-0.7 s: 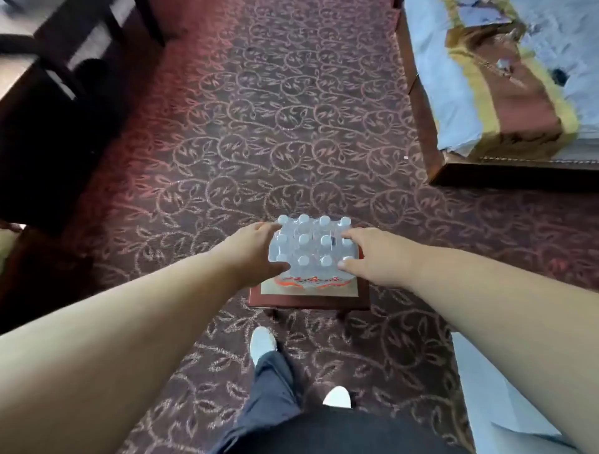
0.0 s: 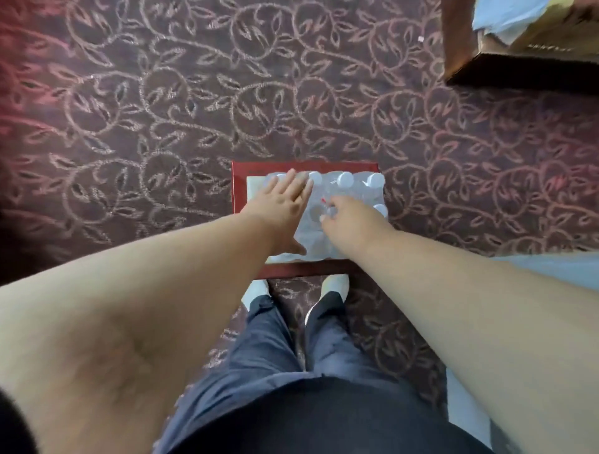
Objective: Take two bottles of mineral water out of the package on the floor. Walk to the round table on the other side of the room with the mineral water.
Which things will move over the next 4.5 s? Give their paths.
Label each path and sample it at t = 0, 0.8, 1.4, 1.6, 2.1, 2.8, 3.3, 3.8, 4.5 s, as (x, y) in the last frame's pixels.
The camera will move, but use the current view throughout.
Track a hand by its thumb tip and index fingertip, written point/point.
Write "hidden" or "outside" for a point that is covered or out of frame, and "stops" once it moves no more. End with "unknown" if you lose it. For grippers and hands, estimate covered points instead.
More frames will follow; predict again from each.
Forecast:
clear water bottle with white cap: hidden (322, 205) (328, 199) (314, 216) (306, 216) (305, 216) (306, 216) (307, 203) hidden
clear water bottle with white cap: hidden hidden hidden hidden hidden (357, 215) (363, 189) (388, 196) hidden
left hand: (313, 245)/(308, 174) (313, 246)/(304, 172) (350, 193)/(316, 165) (338, 195)/(311, 188) (324, 193)/(275, 160) (330, 196)/(291, 164) (330, 196)/(296, 159) (370, 116)/(296, 72) unknown
right hand: (322, 213)/(326, 206) (325, 196)/(342, 201) (307, 119)/(337, 142) (314, 145)/(328, 167) (345, 228)/(339, 216) (347, 210)/(352, 192) (384, 91)/(371, 106) outside/(354, 48) unknown

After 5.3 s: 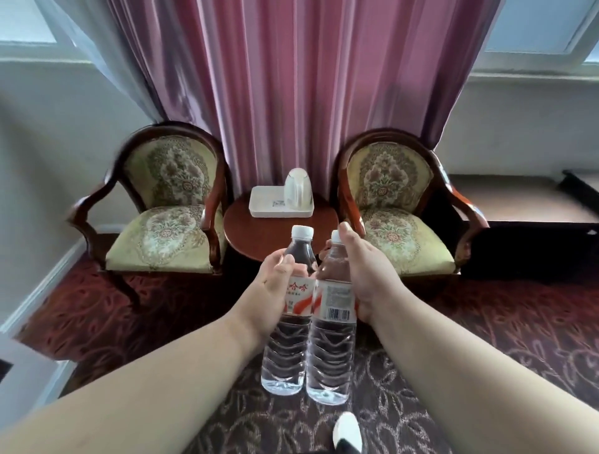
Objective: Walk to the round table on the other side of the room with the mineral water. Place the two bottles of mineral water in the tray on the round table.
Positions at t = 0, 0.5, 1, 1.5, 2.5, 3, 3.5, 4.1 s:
clear water bottle with white cap: (290, 314) (269, 178) (252, 158) (253, 148) (255, 177) stops
clear water bottle with white cap: (332, 320) (293, 188) (271, 154) (263, 141) (266, 174) (266, 174) (265, 169) (266, 176)
left hand: (290, 256)/(303, 259) (284, 153)/(269, 146) (260, 141)/(255, 139) (257, 142)/(254, 136) (259, 179)/(255, 170) (259, 179)/(255, 170) (259, 180)/(256, 170) (257, 186)/(253, 175)
right hand: (337, 224)/(322, 247) (294, 134)/(285, 151) (264, 123)/(266, 132) (261, 129)/(263, 128) (262, 170)/(264, 165) (267, 172)/(263, 166) (261, 163)/(271, 159) (264, 180)/(267, 171)

